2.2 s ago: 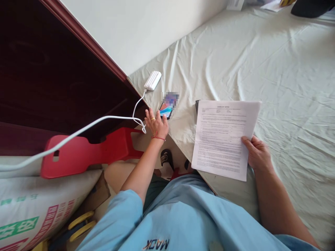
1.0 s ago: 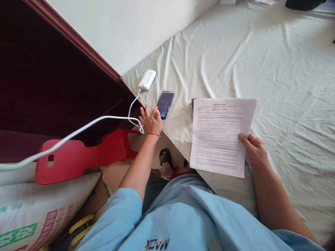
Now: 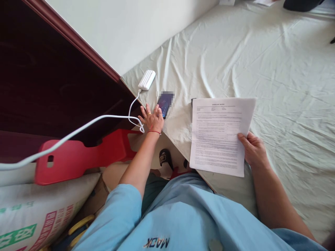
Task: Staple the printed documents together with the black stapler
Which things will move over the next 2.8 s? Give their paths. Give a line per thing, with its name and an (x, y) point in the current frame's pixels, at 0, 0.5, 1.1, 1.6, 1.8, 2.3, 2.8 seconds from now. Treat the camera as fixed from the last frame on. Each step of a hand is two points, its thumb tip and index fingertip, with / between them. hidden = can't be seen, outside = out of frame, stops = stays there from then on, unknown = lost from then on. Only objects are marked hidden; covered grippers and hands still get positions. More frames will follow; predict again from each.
stack of printed documents: (220, 137) (220, 136) (218, 136) (217, 138) (217, 146) stops
left hand: (159, 109)/(159, 106) (158, 109)/(158, 106) (195, 137)/(199, 132) (200, 143)/(205, 144) (199, 145)/(203, 149) (203, 149)/(202, 149) (205, 148)/(203, 148)
right hand: (238, 134)/(234, 131) (238, 134)/(235, 131) (237, 135)/(234, 131) (236, 135)/(230, 132) (240, 133)/(236, 132) (241, 132)/(244, 134) (242, 131)/(244, 133)

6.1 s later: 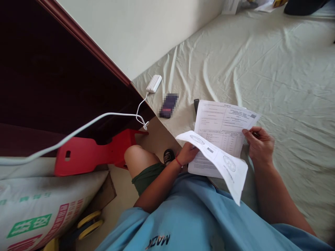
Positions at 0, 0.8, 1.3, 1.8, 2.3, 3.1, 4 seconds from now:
stack of printed documents: (220, 143) (221, 139) (221, 138) (215, 139) (215, 140) (227, 139) (231, 134)
right hand: (242, 130)/(248, 131) (242, 134)/(247, 133) (245, 136)/(250, 132) (246, 168)/(243, 168) (243, 131)/(241, 130) (238, 136)/(239, 133) (242, 133)/(246, 132)

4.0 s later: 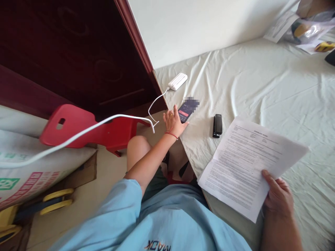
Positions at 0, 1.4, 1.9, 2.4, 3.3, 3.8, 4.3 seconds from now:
left hand: (187, 122)/(175, 105) (150, 147)/(149, 148) unknown

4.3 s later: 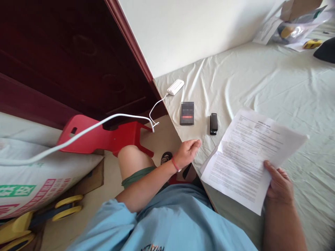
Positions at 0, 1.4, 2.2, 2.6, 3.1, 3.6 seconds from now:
stack of printed documents: (246, 159) (236, 171) (233, 172) (230, 168) (228, 166) (224, 166)
left hand: (203, 142)/(193, 151) (217, 169)/(212, 173) (215, 169)/(210, 172) (214, 167)/(210, 169) (214, 164)/(210, 169) (203, 163)/(203, 170)
right hand: (263, 162)/(265, 159) (268, 158)/(273, 162) (271, 157)/(273, 159) (267, 158)/(271, 159) (265, 192)/(265, 192) (276, 162)/(276, 162)

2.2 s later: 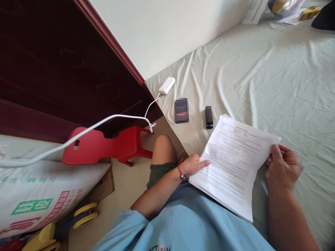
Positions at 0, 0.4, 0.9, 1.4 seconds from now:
stack of printed documents: (233, 164) (230, 160) (227, 159) (224, 158)
left hand: (214, 163)/(211, 167) (213, 161)/(211, 163) (212, 158)/(210, 163) (202, 159)/(203, 165)
right hand: (271, 144)/(274, 146) (267, 145)/(272, 145) (266, 181)/(267, 181) (275, 148)/(277, 148)

